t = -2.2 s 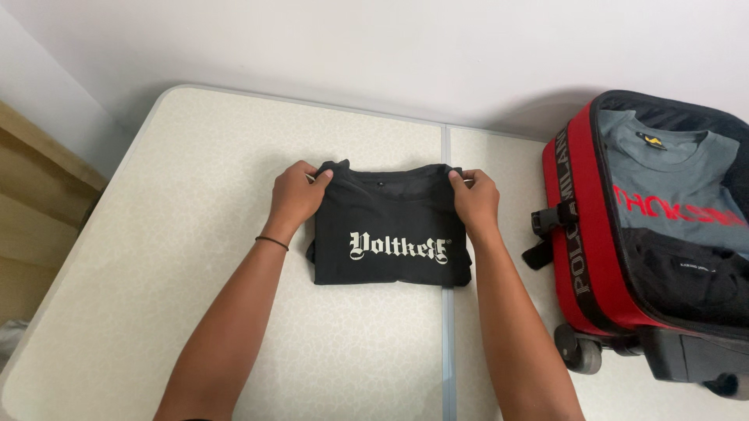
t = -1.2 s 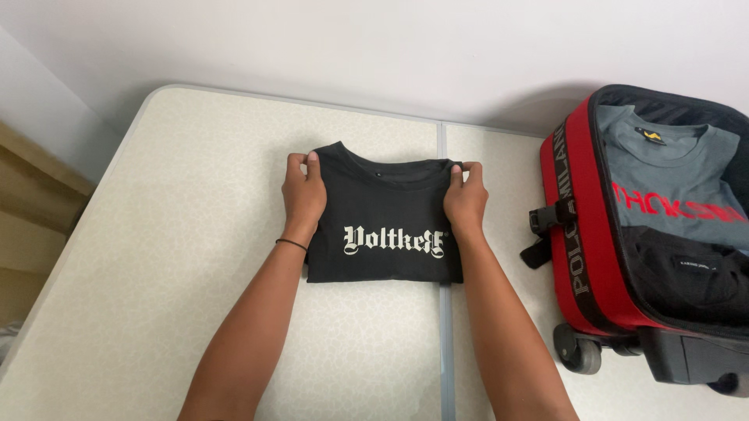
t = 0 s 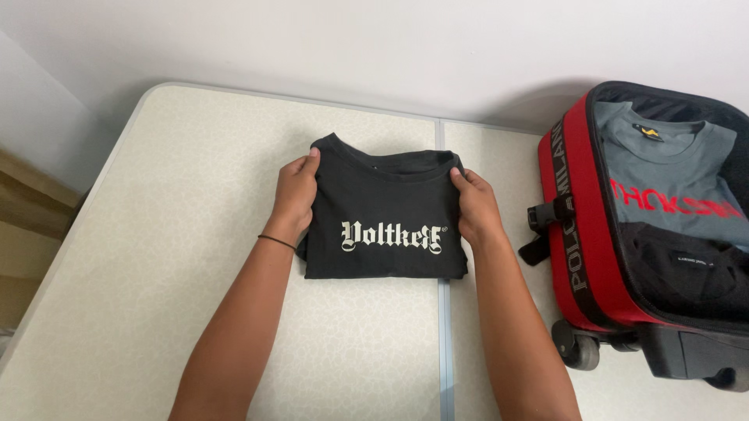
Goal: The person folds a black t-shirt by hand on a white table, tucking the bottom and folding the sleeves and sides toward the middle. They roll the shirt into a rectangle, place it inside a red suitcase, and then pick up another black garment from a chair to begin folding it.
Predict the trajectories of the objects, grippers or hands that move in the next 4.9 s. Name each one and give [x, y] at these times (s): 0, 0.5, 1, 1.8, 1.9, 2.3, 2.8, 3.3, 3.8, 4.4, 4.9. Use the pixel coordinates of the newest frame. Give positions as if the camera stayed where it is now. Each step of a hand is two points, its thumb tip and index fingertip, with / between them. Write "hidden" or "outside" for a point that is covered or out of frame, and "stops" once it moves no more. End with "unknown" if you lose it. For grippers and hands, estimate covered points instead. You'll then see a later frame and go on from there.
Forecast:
black t-shirt with white gothic lettering: [384, 214] [388, 231] [393, 209] [394, 210] [393, 211] [391, 213] [392, 216] [393, 208] stops
left hand: [317, 151]/[332, 164] [332, 196]/[304, 222] [335, 198]/[323, 207] [337, 213]/[328, 223] [335, 213]/[330, 224] [333, 221]/[324, 228] [336, 177]/[321, 196] [331, 154]/[334, 154] [323, 149]/[330, 153] [325, 142]/[327, 149] [334, 162]/[328, 156]
right hand: [454, 170]/[443, 171] [447, 207]/[464, 208] [455, 207]/[466, 206] [468, 210]/[472, 208] [468, 209]/[472, 209] [463, 216]/[469, 216] [457, 178]/[464, 191] [459, 160]/[454, 163] [461, 157]/[448, 160] [454, 160]/[444, 165] [462, 150]/[449, 153]

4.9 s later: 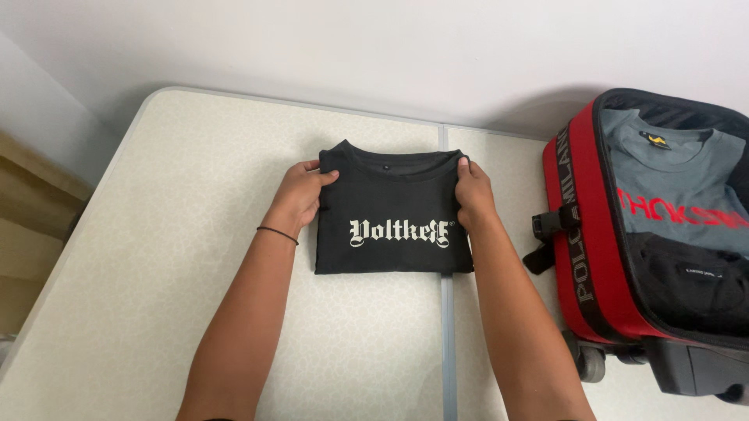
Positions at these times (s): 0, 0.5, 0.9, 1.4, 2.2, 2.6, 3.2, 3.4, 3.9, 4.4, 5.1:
black t-shirt with white gothic lettering: [393, 213] [392, 215] [393, 218] [397, 217] [394, 216] [397, 215] [394, 223] [393, 224] [393, 229] [391, 230] [389, 234]
left hand: [336, 170]/[330, 163] [327, 151]/[332, 155] [329, 155]/[329, 160] [330, 156]/[332, 161] [332, 160]/[320, 151] [329, 157]/[318, 150] [337, 208]/[316, 226] [334, 208]/[317, 218] [338, 218]/[318, 222] [339, 222]/[319, 231] [316, 189]/[324, 215]
right hand: [464, 159]/[451, 162] [458, 175]/[451, 180] [465, 168]/[459, 165] [465, 149]/[461, 165] [455, 173]/[468, 159] [451, 176]/[464, 150] [451, 218]/[466, 230] [457, 227]/[468, 233] [459, 235]/[471, 237] [442, 237]/[461, 248] [459, 207]/[454, 226]

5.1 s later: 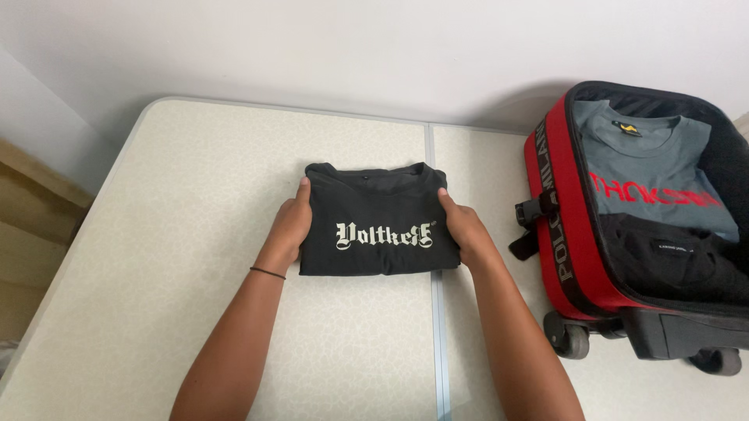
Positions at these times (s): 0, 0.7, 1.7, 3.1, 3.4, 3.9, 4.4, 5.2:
black t-shirt with white gothic lettering: [378, 222] [390, 195] [600, 153] [645, 157] [639, 163] [639, 161] [642, 164] [634, 163]
left hand: [305, 182]/[315, 208] [333, 160]/[325, 169] [547, 97]/[512, 104] [612, 143]/[611, 114] [606, 164]/[598, 119] [632, 176]/[599, 124] [633, 205]/[598, 138] [624, 205]/[597, 128]
right hand: [443, 193]/[440, 213] [448, 173]/[457, 179] [676, 124]/[675, 125] [658, 151]/[678, 132] [630, 163]/[661, 136] [632, 163]/[661, 137] [623, 188]/[653, 150] [615, 181]/[646, 139]

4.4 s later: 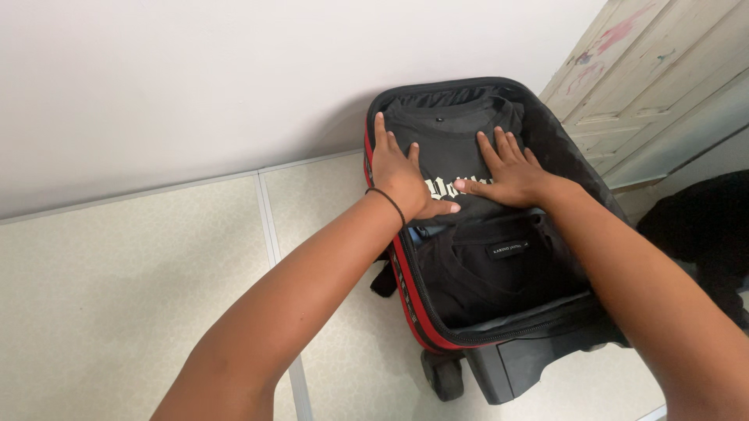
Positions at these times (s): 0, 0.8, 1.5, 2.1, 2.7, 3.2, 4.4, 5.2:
black t-shirt with white gothic lettering: [456, 166] [444, 167] [475, 163] [452, 203] outside stops
left hand: [457, 214]/[412, 147] [447, 219]/[409, 137] [440, 222]/[408, 137] [403, 159]/[393, 134] [129, 321]/[126, 300] outside outside outside
right hand: [459, 188]/[484, 134] [451, 182]/[475, 125] [454, 186]/[476, 126] [430, 170]/[438, 133] [179, 322]/[180, 278] [70, 395]/[64, 355] outside outside

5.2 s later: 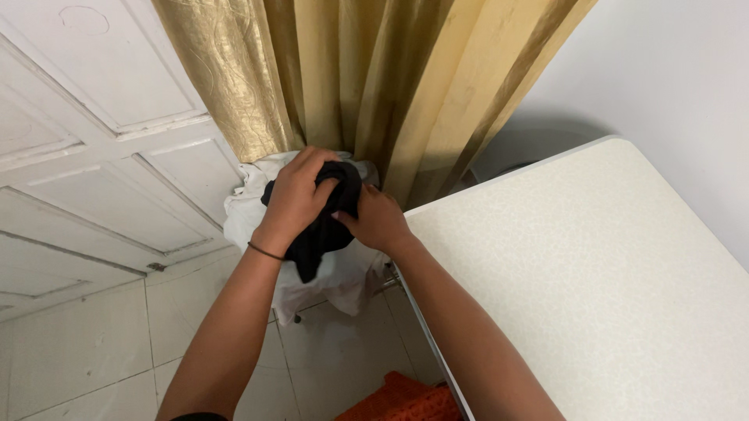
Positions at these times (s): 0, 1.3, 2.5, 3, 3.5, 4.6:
black garment with small green print: [318, 216] [422, 203] [741, 372] outside outside outside
left hand: [333, 180]/[335, 160] [372, 135]/[383, 142] [652, 264]/[670, 262] [683, 266]/[715, 249] [725, 319]/outside outside/[705, 417]
right hand: [338, 218]/[354, 190] [472, 134]/[437, 133] outside outside outside outside

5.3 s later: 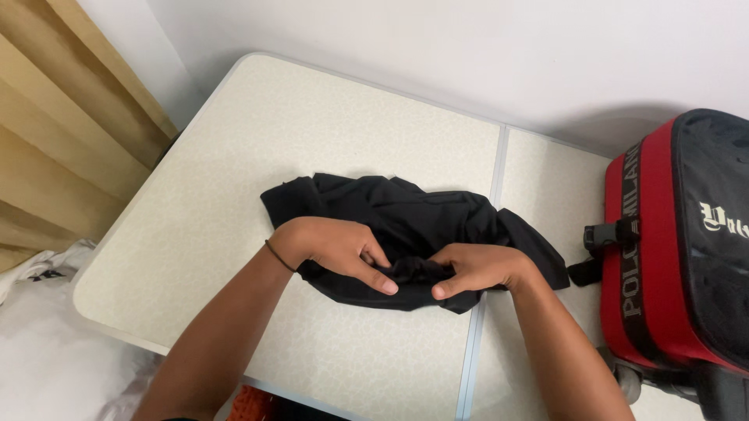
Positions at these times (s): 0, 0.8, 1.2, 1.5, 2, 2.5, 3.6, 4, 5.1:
black garment with small green print: [407, 237] [401, 231] [406, 233] [409, 237] [395, 230] [402, 240] [423, 194] [445, 171] [419, 165]
left hand: [388, 290]/[372, 277] [372, 148]/[369, 150] [346, 146]/[353, 110] [381, 181]/[397, 155] [374, 141]/[374, 140] [363, 211]/[359, 191] [381, 188]/[388, 165] [398, 153]/[389, 148] [376, 219]/[356, 180]
right hand: [432, 301]/[437, 290] [480, 280]/[457, 245] [467, 214]/[462, 192] [457, 228]/[465, 198] [451, 244]/[452, 225] [465, 263]/[478, 252] [481, 184]/[470, 171] [499, 163]/[509, 145] [487, 269]/[513, 218]

